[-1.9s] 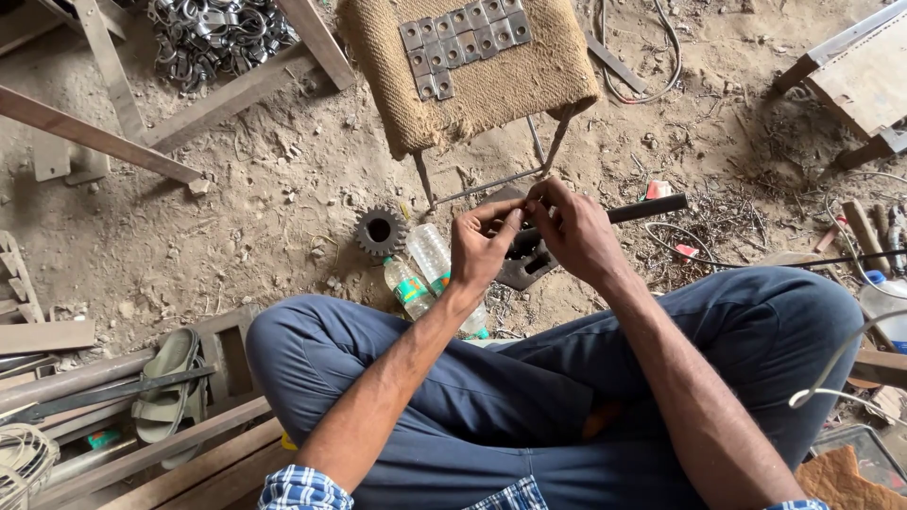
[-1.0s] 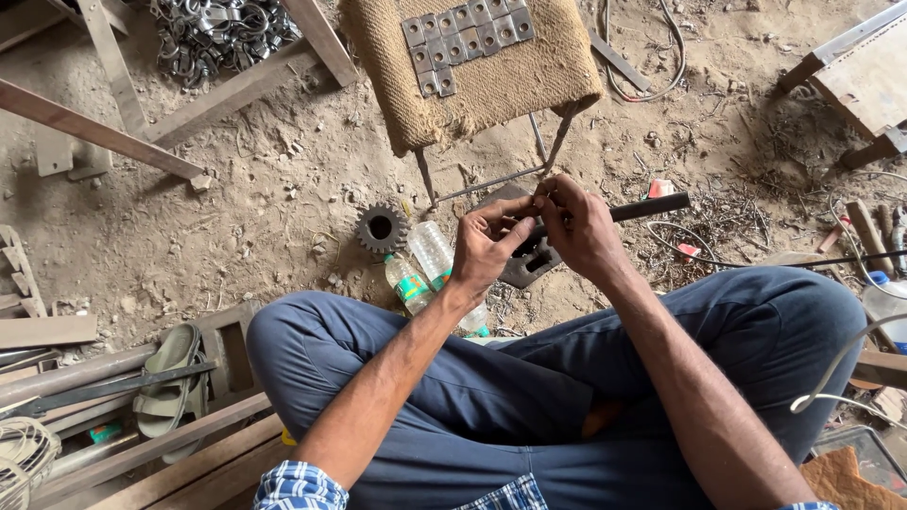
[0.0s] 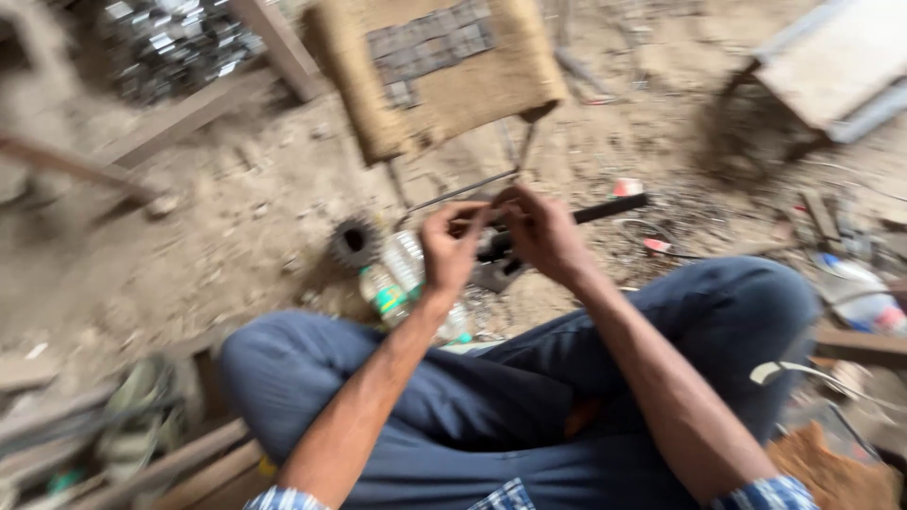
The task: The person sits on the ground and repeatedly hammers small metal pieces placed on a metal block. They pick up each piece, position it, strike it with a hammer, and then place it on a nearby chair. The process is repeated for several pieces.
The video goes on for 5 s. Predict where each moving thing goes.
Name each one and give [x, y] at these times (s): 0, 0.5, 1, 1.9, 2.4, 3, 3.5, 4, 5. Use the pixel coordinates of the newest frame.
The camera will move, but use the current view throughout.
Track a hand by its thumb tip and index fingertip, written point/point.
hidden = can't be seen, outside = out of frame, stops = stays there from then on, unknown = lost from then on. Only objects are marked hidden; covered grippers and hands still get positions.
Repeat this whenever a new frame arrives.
hammer with dark metal handle: [575, 218] [575, 218] [575, 218] [575, 218] [575, 218] [575, 218] [575, 218] [575, 218] [535, 230]
small metal hinge plate with hole: [496, 208] hidden hidden hidden hidden hidden hidden hidden [444, 220]
left hand: [487, 212]/[487, 207] [485, 188]/[483, 185] [453, 183]/[452, 184] [393, 204]/[380, 182] [378, 205]/[374, 185] [394, 203]/[392, 188] [410, 208]/[406, 194] [431, 218]/[425, 204] [439, 221]/[438, 209]
right hand: [508, 208]/[501, 207] [566, 221]/[554, 212] outside outside outside outside outside outside [522, 243]/[539, 217]

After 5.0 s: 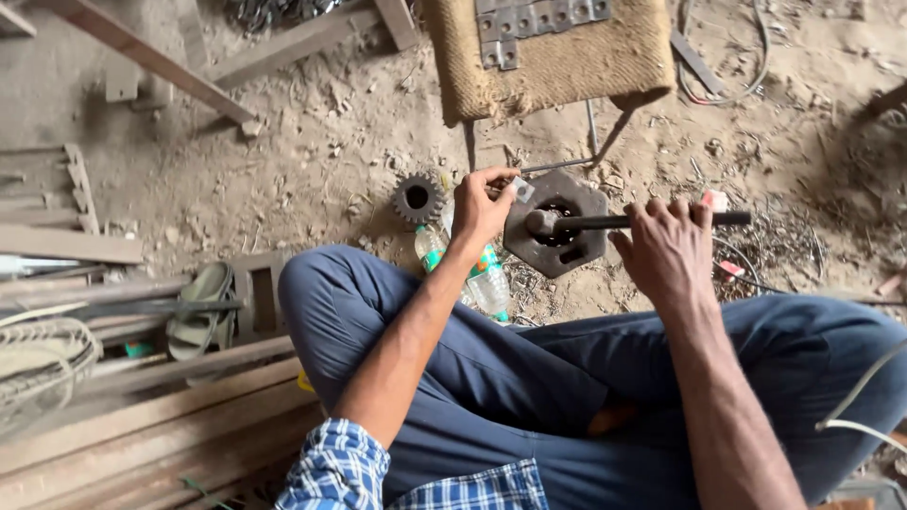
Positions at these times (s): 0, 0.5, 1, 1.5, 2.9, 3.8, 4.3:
hammer with dark metal handle: [624, 221] [618, 247] [592, 229] [595, 227] [616, 228] [628, 206] [595, 221]
left hand: [515, 189]/[517, 175] [506, 180]/[506, 188] [442, 165]/[458, 170] [510, 205]/[512, 187] [514, 202]/[518, 193] [489, 169]/[518, 181] [506, 191]/[512, 182]
right hand: [605, 232]/[632, 207] [585, 237]/[621, 254] [571, 227]/[601, 242] [573, 222]/[600, 244] [590, 219]/[605, 219] [610, 200]/[606, 168] [586, 230]/[561, 193]

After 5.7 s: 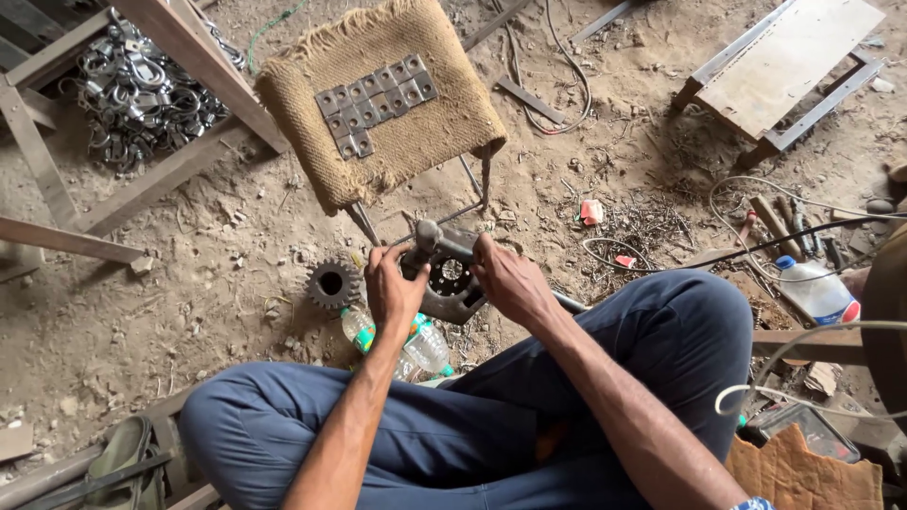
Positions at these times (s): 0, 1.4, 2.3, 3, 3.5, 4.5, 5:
left hand: [429, 269]/[406, 252] [426, 260]/[411, 244] [373, 245]/[378, 239] [365, 254]/[371, 241] [407, 261]/[397, 236] [431, 266]/[410, 248] [408, 248]/[406, 246]
right hand: [475, 265]/[487, 257] [475, 264]/[479, 239] [470, 268]/[460, 247] [467, 263]/[458, 243] [470, 277]/[467, 251] [474, 264]/[474, 234] [477, 262]/[474, 232]

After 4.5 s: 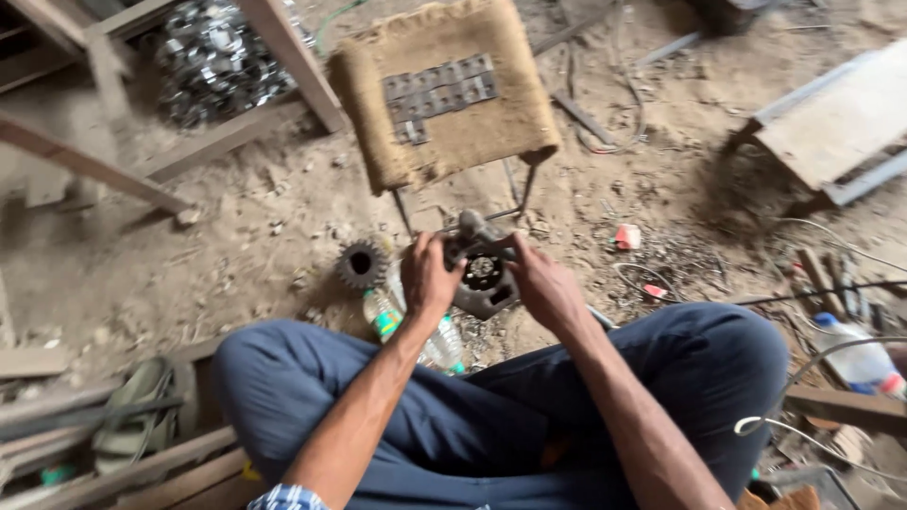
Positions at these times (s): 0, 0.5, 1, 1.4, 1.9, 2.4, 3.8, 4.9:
hammer with dark metal handle: [530, 265] [528, 265] [531, 266] [530, 266] [533, 265] [511, 264] [529, 270] [514, 271]
left hand: [465, 260]/[448, 240] [444, 240]/[443, 238] [457, 252]/[440, 230] [461, 255]/[443, 237] [437, 241]/[439, 234] [402, 234]/[409, 219] [465, 262]/[448, 238] [424, 243]/[414, 214]
right hand: [508, 265]/[513, 236] [511, 264]/[514, 234] [511, 262]/[510, 236] [510, 263]/[511, 237] [510, 260]/[506, 238] [497, 267]/[478, 242] [519, 270]/[495, 237] [503, 276]/[479, 245]

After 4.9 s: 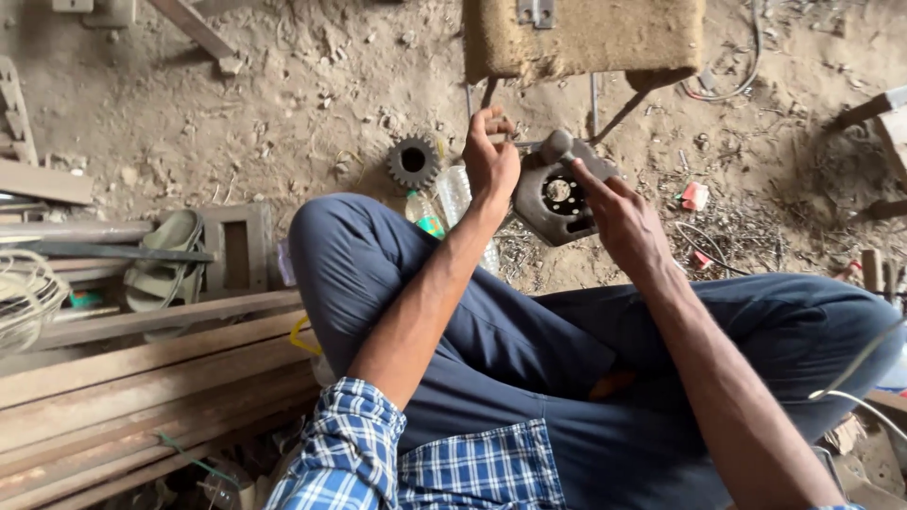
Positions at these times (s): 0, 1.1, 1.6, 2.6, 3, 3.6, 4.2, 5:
hammer with dark metal handle: [607, 195] [613, 208] [615, 205] [624, 186] [621, 203] [626, 202] [627, 202] [636, 187]
left hand: [504, 145]/[502, 109] [537, 169]/[530, 134] [525, 177]/[511, 148] [478, 126]/[467, 111] [515, 139]/[513, 118] [534, 177]/[528, 152] [536, 173]/[517, 147] [505, 149]/[507, 120]
right hand: [591, 199]/[577, 158] [595, 208]/[597, 161] [592, 191]/[603, 165] [603, 177]/[590, 142] [592, 192]/[577, 152] [602, 192]/[599, 145] [616, 191]/[601, 144] [611, 176]/[603, 135]

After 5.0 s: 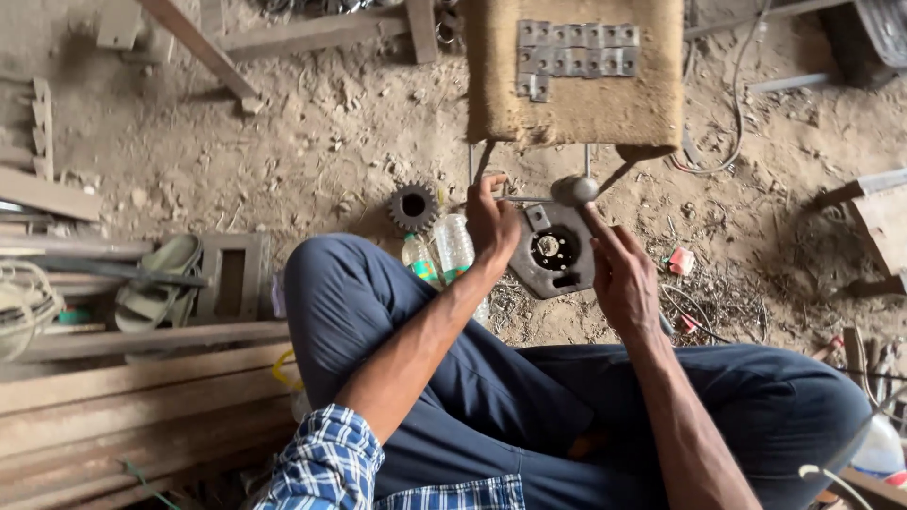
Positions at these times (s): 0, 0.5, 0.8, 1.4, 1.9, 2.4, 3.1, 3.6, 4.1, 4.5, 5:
hammer with dark metal handle: [618, 254] [603, 261] [615, 260] [613, 264] [613, 264] [614, 263] [599, 256] [601, 258] [609, 263] [605, 260] [599, 261]
small metal hinge plate with hole: [537, 218] [531, 215] [536, 210] [534, 213] [527, 218] [538, 216] [539, 217] [532, 210] [538, 159] [573, 79] [575, 84]
thin metal pin: hidden hidden hidden hidden hidden hidden [493, 191] [515, 156] [539, 117] [561, 81] [562, 74]
left hand: [501, 206]/[503, 181] [516, 211]/[510, 180] [546, 222]/[530, 184] [532, 223]/[526, 195] [527, 228]/[517, 214] [531, 232]/[526, 206] [494, 203]/[495, 174] [548, 218]/[535, 182] [542, 164]/[513, 125] [563, 78]/[567, 74] [560, 73]/[558, 73]
right hand: [596, 241]/[589, 204] [580, 252]/[564, 215] [594, 248]/[584, 210] [589, 249]/[581, 210] [588, 251]/[580, 210] [590, 253]/[584, 212] [579, 245]/[564, 211] [579, 245]/[566, 211] [583, 253]/[578, 207] [581, 251]/[577, 204] [586, 257]/[573, 206]

